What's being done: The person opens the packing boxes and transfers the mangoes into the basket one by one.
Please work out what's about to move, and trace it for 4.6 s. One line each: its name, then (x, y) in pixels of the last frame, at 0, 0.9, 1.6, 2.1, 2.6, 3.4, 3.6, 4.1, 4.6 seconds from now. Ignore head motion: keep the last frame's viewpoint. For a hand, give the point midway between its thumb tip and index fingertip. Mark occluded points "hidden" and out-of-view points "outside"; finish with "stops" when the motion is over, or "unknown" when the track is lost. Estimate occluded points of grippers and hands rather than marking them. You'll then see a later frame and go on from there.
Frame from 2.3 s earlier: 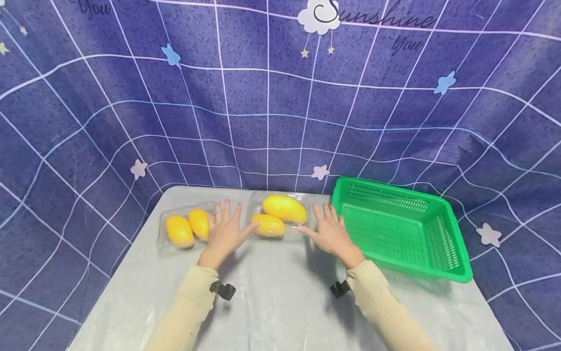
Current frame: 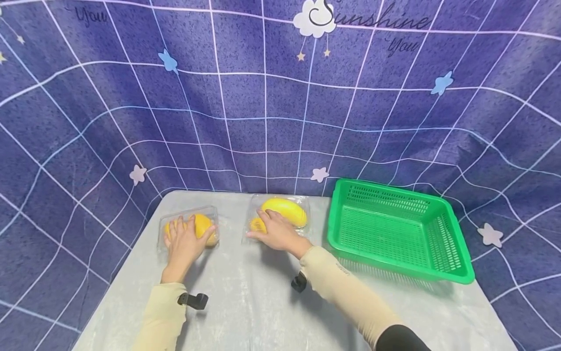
left hand: (197, 220) (180, 223) (169, 227) (164, 227) (157, 231) (155, 235) stops
right hand: (246, 221) (220, 228) (200, 235) (198, 234) (199, 235) (207, 231) stops

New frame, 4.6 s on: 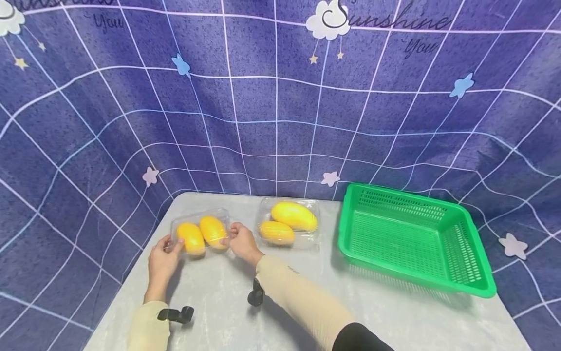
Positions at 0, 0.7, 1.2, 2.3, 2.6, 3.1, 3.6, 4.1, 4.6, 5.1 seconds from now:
clear plastic clamshell box: (202, 234) (200, 227) (208, 224) (237, 230) (248, 236) (264, 248) (275, 261) (282, 272) stops
yellow mango: (214, 232) (213, 226) (222, 221) (251, 228) (261, 235) (277, 247) (289, 259) (294, 271) stops
yellow mango: (191, 239) (189, 233) (198, 230) (225, 234) (234, 239) (251, 250) (262, 261) (268, 271) stops
left hand: (169, 237) (165, 231) (173, 229) (203, 232) (213, 239) (231, 250) (242, 261) (250, 270) stops
right hand: (219, 235) (219, 227) (227, 221) (258, 230) (269, 239) (286, 255) (298, 270) (303, 281) (303, 286) (303, 286)

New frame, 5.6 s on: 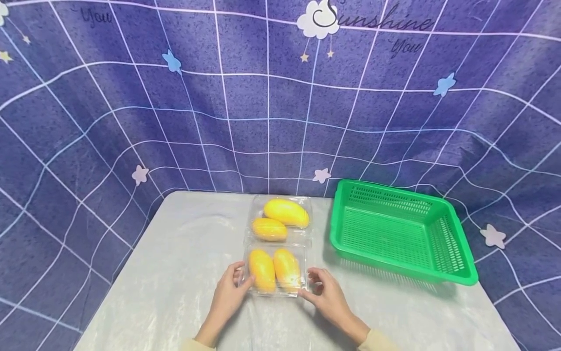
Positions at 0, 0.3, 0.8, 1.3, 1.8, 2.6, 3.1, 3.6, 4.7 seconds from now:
left hand: (243, 269) (239, 271) (241, 286) (251, 295) (279, 297) (292, 298) (291, 296) (290, 299) (258, 292)
right hand: (296, 282) (298, 291) (297, 295) (298, 295) (297, 294) (297, 294) (296, 292) (297, 288) (298, 293)

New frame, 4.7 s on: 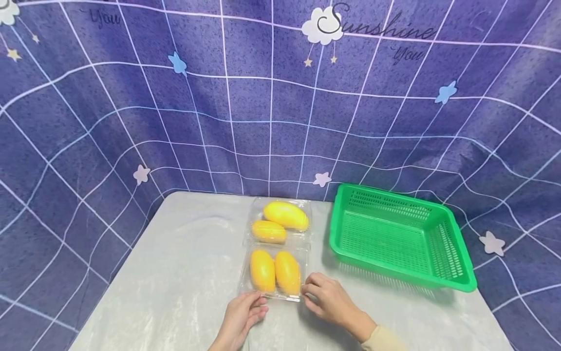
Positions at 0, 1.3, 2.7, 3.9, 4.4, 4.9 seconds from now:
left hand: (257, 294) (258, 294) (259, 294) (237, 275) (239, 277) (239, 280)
right hand: (297, 296) (268, 293) (273, 253) (285, 241) (286, 236) (288, 221)

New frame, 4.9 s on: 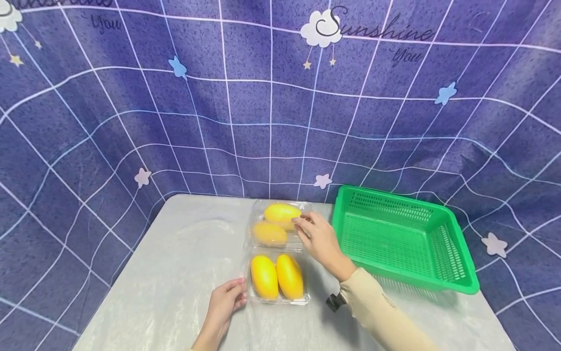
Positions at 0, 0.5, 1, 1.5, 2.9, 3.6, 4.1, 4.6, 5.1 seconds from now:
right hand: (288, 224) (293, 216) (296, 224) (293, 238) (284, 262) (277, 274) stops

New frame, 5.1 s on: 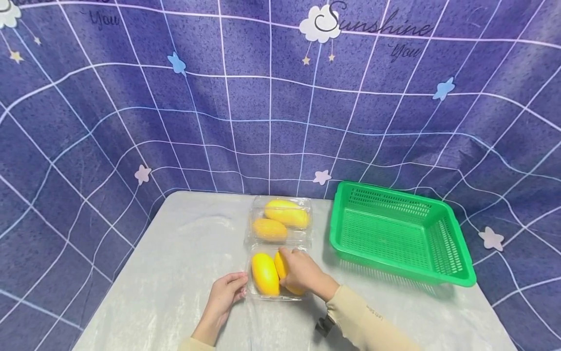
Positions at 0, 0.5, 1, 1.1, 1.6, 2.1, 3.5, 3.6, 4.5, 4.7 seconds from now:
yellow mango: (288, 272) (289, 272) (291, 269) (291, 267) (293, 260) (300, 245) (336, 214) (338, 214) (360, 214) (361, 217)
right hand: (274, 267) (274, 266) (275, 261) (276, 261) (278, 254) (284, 239) (321, 206) (323, 205) (346, 204) (346, 207)

